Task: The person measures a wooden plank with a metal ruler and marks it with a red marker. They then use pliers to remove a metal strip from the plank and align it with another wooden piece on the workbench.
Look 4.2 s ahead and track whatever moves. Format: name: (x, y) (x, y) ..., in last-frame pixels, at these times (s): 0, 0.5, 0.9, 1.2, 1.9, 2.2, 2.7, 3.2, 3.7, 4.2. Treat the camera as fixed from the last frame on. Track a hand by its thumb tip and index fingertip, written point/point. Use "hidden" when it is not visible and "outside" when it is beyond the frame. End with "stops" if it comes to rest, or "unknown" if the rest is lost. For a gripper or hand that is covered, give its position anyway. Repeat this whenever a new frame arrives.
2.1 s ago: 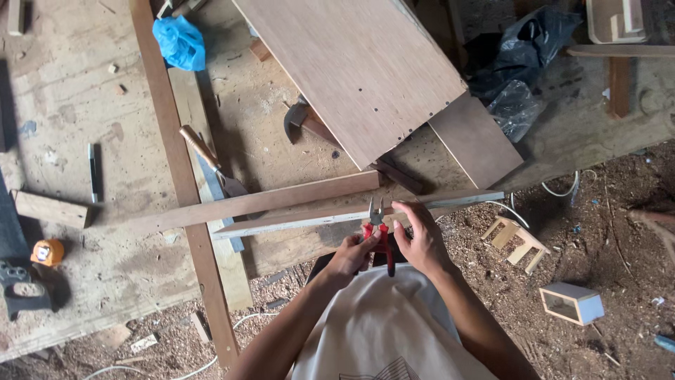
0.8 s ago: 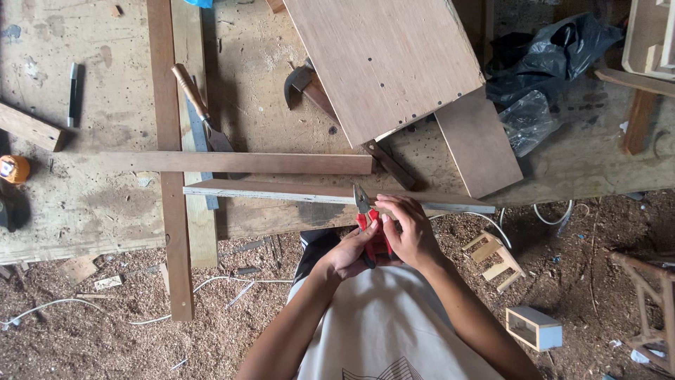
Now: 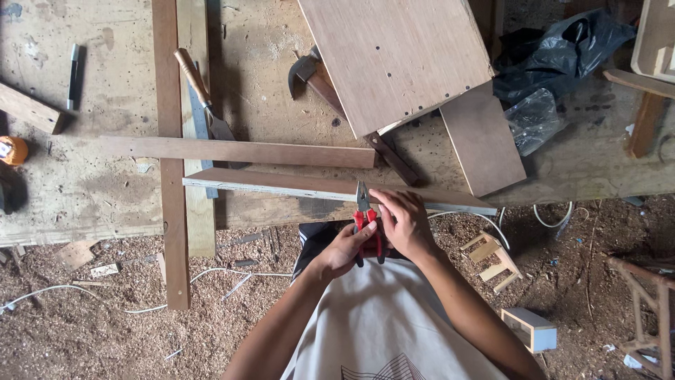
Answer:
red-handled pliers: (365, 214) (364, 214) (363, 215) (350, 220) (336, 212) (360, 214) (411, 217) (421, 212) stops
left hand: (371, 222)/(385, 227) (379, 221)/(385, 230) (378, 223)/(382, 233) (366, 231)/(368, 234) (352, 222)/(357, 224) (369, 222)/(377, 224) (424, 231)/(418, 235) (435, 223)/(427, 233) (431, 215)/(432, 222) (432, 212)/(440, 219)
right hand: (383, 207)/(375, 190) (387, 207)/(375, 188) (389, 209)/(379, 187) (386, 210)/(381, 189) (392, 207)/(363, 190) (420, 200)/(422, 174) (430, 200)/(436, 189) (438, 203)/(438, 174) (437, 201)/(441, 170) (437, 199)/(437, 175)

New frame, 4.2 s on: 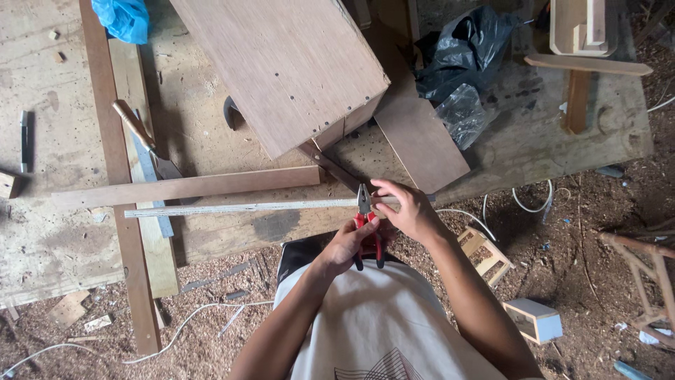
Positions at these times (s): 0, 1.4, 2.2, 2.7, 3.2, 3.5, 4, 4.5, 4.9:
red-handled pliers: (365, 217) (365, 222) (369, 221) (368, 219) (366, 222) (362, 228) (331, 219) (339, 222) (339, 229)
left hand: (374, 218)/(386, 224) (372, 239)/(380, 228) (378, 236)/(387, 228) (383, 225)/(387, 230) (385, 226)/(381, 232) (378, 233)/(375, 241) (344, 225)/(349, 232) (350, 224)/(360, 237) (350, 234)/(359, 240)
right hand: (379, 205)/(374, 181) (380, 209)/(375, 192) (382, 207)/(374, 191) (382, 208)/(374, 191) (381, 211)/(372, 175) (381, 213)/(371, 188) (379, 208)/(358, 205) (379, 205)/(375, 183) (394, 208)/(412, 182)

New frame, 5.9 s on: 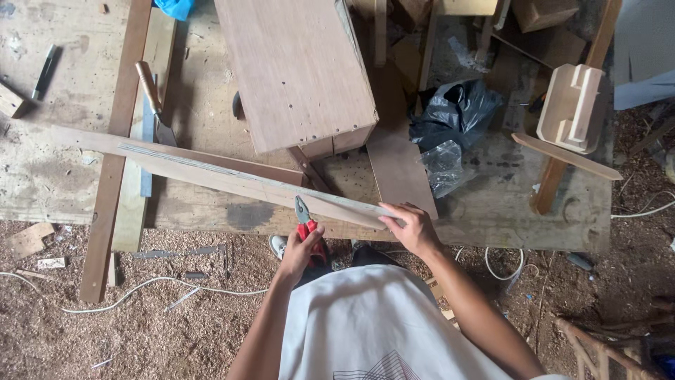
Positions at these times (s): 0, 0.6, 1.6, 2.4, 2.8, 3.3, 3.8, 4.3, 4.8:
red-handled pliers: (307, 227) (320, 228) (306, 219) (308, 218) (326, 209) (290, 209) (287, 205) (266, 201) (223, 211)
plywood plank with pencil marks: (262, 188) (257, 184) (272, 177) (262, 183) (257, 185) (326, 184) (320, 195) (319, 189) (303, 186)
left hand: (320, 227)/(315, 237) (329, 230)/(326, 248) (317, 226)/(319, 228) (318, 223)/(323, 226) (337, 215)/(341, 218) (300, 212)/(304, 217) (297, 206)/(300, 209) (275, 203)/(281, 206) (228, 215)/(240, 219)
right hand: (383, 219)/(383, 203) (385, 202)/(384, 189) (396, 189)/(397, 176) (383, 201)/(384, 189) (380, 201)/(380, 188) (447, 192)/(450, 178) (372, 208)/(378, 175) (310, 194)/(308, 182) (262, 193)/(258, 177)

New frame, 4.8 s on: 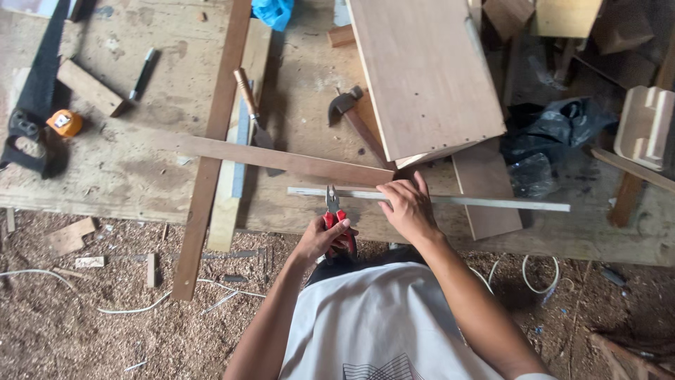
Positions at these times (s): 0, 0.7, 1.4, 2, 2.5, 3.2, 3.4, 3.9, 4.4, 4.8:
red-handled pliers: (334, 217) (326, 208) (328, 207) (328, 209) (342, 213) (317, 211) (310, 212) (312, 208) (291, 196) (281, 173)
left hand: (345, 222)/(347, 226) (337, 214)/(338, 219) (337, 205)/(343, 213) (338, 208)/(339, 223) (356, 213)/(356, 228) (325, 209)/(333, 214) (316, 207)/(326, 212) (314, 203)/(320, 201) (298, 194)/(294, 191) (305, 190)/(273, 171)
right hand: (381, 203)/(380, 187) (381, 198)/(372, 186) (380, 199)/(370, 186) (378, 198)/(370, 186) (377, 195)/(371, 183) (375, 190)/(373, 178) (374, 191)/(372, 179) (373, 186)/(372, 175) (372, 189)/(371, 175) (388, 184)/(384, 170)

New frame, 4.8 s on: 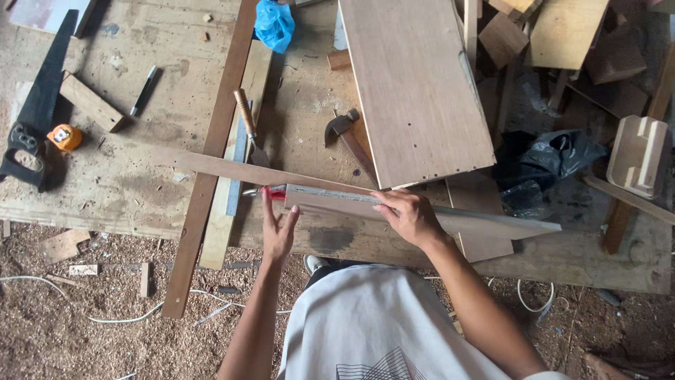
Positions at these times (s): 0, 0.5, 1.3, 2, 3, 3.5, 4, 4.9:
plywood plank with pencil marks: (420, 213) (393, 217) (379, 223) (374, 225) (373, 224) (370, 224) (365, 226) (410, 246)
left hand: (295, 209)/(264, 189) (291, 200)/(286, 195) (275, 206)/(268, 213) (270, 212)/(266, 218) (273, 210)/(263, 220) (274, 209)/(265, 222) (262, 207)/(257, 223) (329, 192)/(313, 206)
right hand: (377, 208)/(373, 193) (408, 203)/(405, 195) (362, 218)/(366, 205) (344, 198)/(347, 195) (355, 247)/(359, 211) (339, 254)/(343, 221) (353, 234)/(366, 206) (471, 217)/(494, 204)

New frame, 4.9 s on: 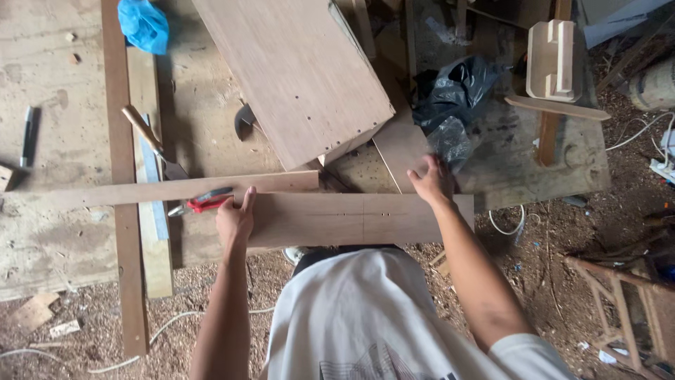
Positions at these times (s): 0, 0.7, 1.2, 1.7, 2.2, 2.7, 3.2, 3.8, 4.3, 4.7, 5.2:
plywood plank with pencil marks: (353, 220) (355, 223) (346, 230) (342, 224) (314, 220) (296, 232) (313, 203) (333, 170) (347, 155) (383, 142) (383, 142)
plain brown plywood plank: (401, 142) (396, 134) (406, 93) (384, 96) (276, 161) (270, 187) (233, 235) (221, 234) (250, 213) (264, 208) (270, 207)
left hand: (253, 190)/(245, 209) (244, 195)/(239, 211) (231, 190)/(230, 200) (215, 192)/(217, 199) (194, 203)/(192, 222) (150, 214)/(152, 236) (132, 217)/(140, 226) (119, 224)/(142, 222) (106, 234)/(123, 224) (147, 239)/(144, 224) (157, 236)/(155, 228)
right hand: (408, 172)/(427, 153) (416, 167)/(434, 163) (429, 180)/(438, 190) (429, 186)/(435, 189) (396, 191)/(400, 195) (389, 207)/(388, 214) (338, 239)/(337, 244) (324, 235)/(321, 240) (332, 211)/(332, 214) (340, 210)/(338, 198) (356, 187)/(384, 146)

